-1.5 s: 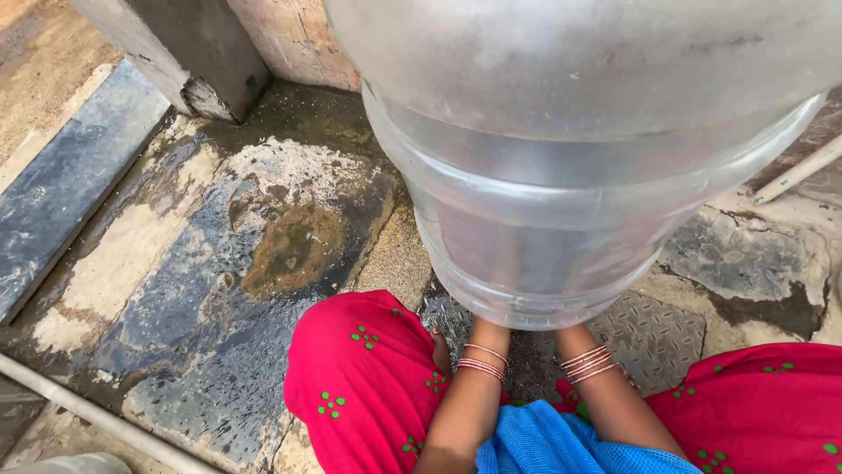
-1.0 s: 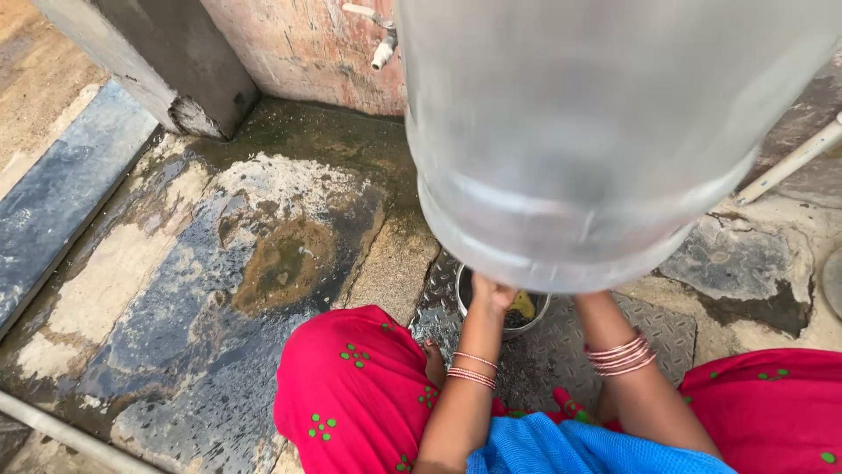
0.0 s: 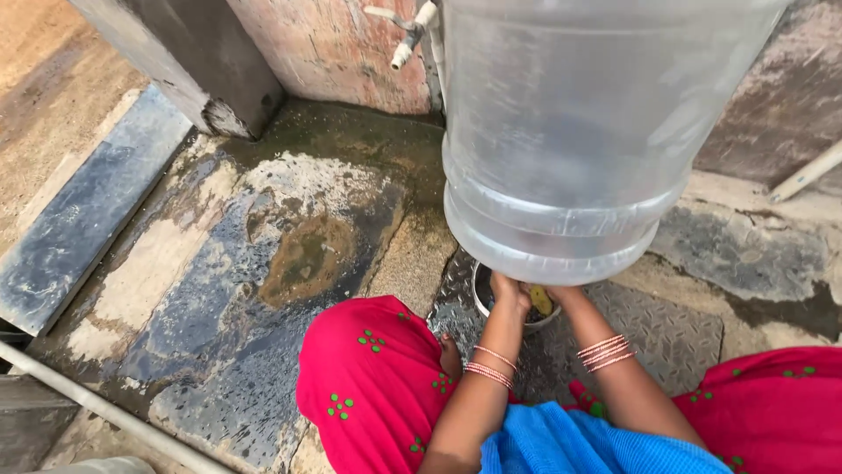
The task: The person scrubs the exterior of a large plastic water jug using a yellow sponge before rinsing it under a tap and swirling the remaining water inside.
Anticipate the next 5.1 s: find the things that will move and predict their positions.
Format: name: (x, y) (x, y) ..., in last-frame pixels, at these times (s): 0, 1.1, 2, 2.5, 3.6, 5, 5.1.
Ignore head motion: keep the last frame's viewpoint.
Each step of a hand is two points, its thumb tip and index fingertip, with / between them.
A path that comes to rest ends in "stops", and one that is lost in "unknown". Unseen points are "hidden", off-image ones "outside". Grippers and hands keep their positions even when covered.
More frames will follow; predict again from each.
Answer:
large clear plastic water jug: (579, 118) (531, 128) (610, 194) (614, 97) (631, 140) (379, 145) (401, 154)
left hand: (497, 252)/(512, 250) (510, 252)/(527, 243) (503, 247)/(527, 238) (509, 228)/(527, 221) (538, 256)/(525, 248) (427, 228)/(462, 192) (434, 228)/(471, 192)

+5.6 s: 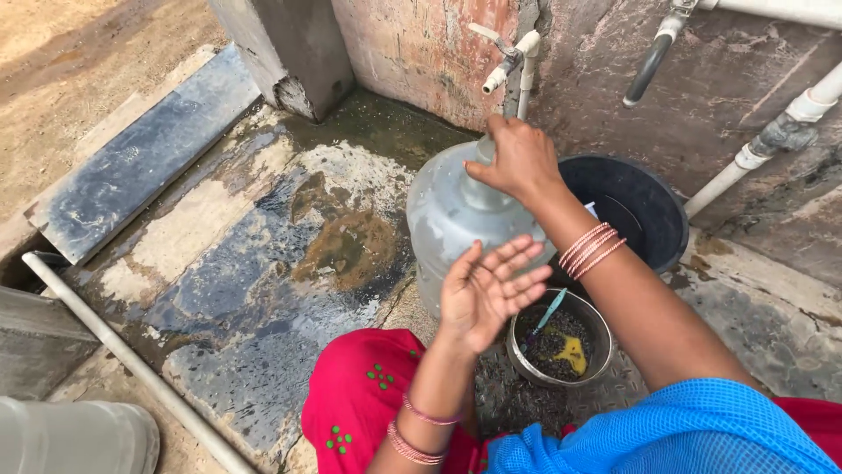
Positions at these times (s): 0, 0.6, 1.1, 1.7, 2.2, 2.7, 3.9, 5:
large clear plastic water jug: (467, 226) (470, 212) (464, 209) (473, 211) (475, 210) (475, 208) (476, 214) (634, 129)
blue and white plastic mug: (589, 212) (578, 242) (579, 231) (599, 145) (523, 36) (516, 34) (572, 46) hidden
left hand: (468, 244)/(516, 241) (497, 167)/(459, 139) (482, 172)/(460, 142) (489, 174)/(468, 131) (492, 169)/(466, 130) (494, 170)/(464, 129) (491, 175)/(463, 134) (391, 136)/(399, 143)
right hand: (465, 170)/(492, 140) (578, 234)/(587, 204) (560, 248)/(569, 237) (592, 178)/(609, 167) (549, 98)/(552, 97) (545, 88)/(550, 90) (575, 119)/(582, 122) (794, 141)/(829, 137)

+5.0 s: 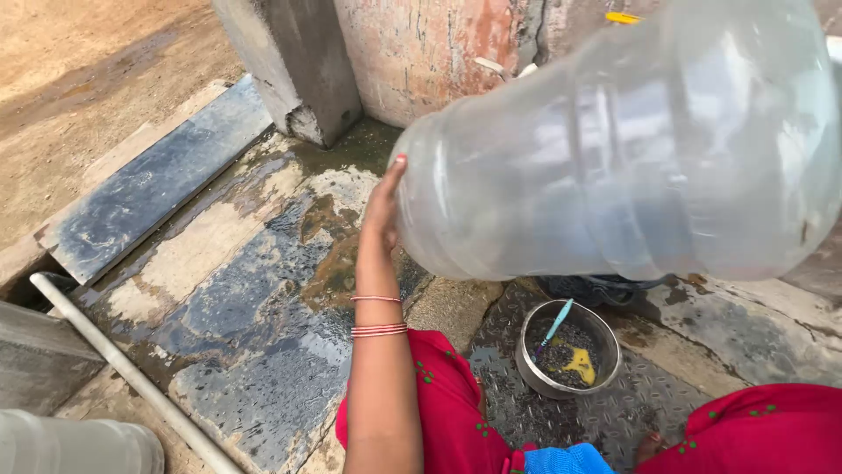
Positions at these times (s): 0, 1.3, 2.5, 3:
large clear plastic water jug: (625, 158) (662, 143) (538, 120) (450, 56)
left hand: (405, 164)/(410, 171) (466, 137)/(447, 102) (560, 91)/outside (476, 195)/(421, 176)
right hand: (765, 169)/(796, 166) outside (484, 220)/(469, 208) (463, 192)/(451, 181)

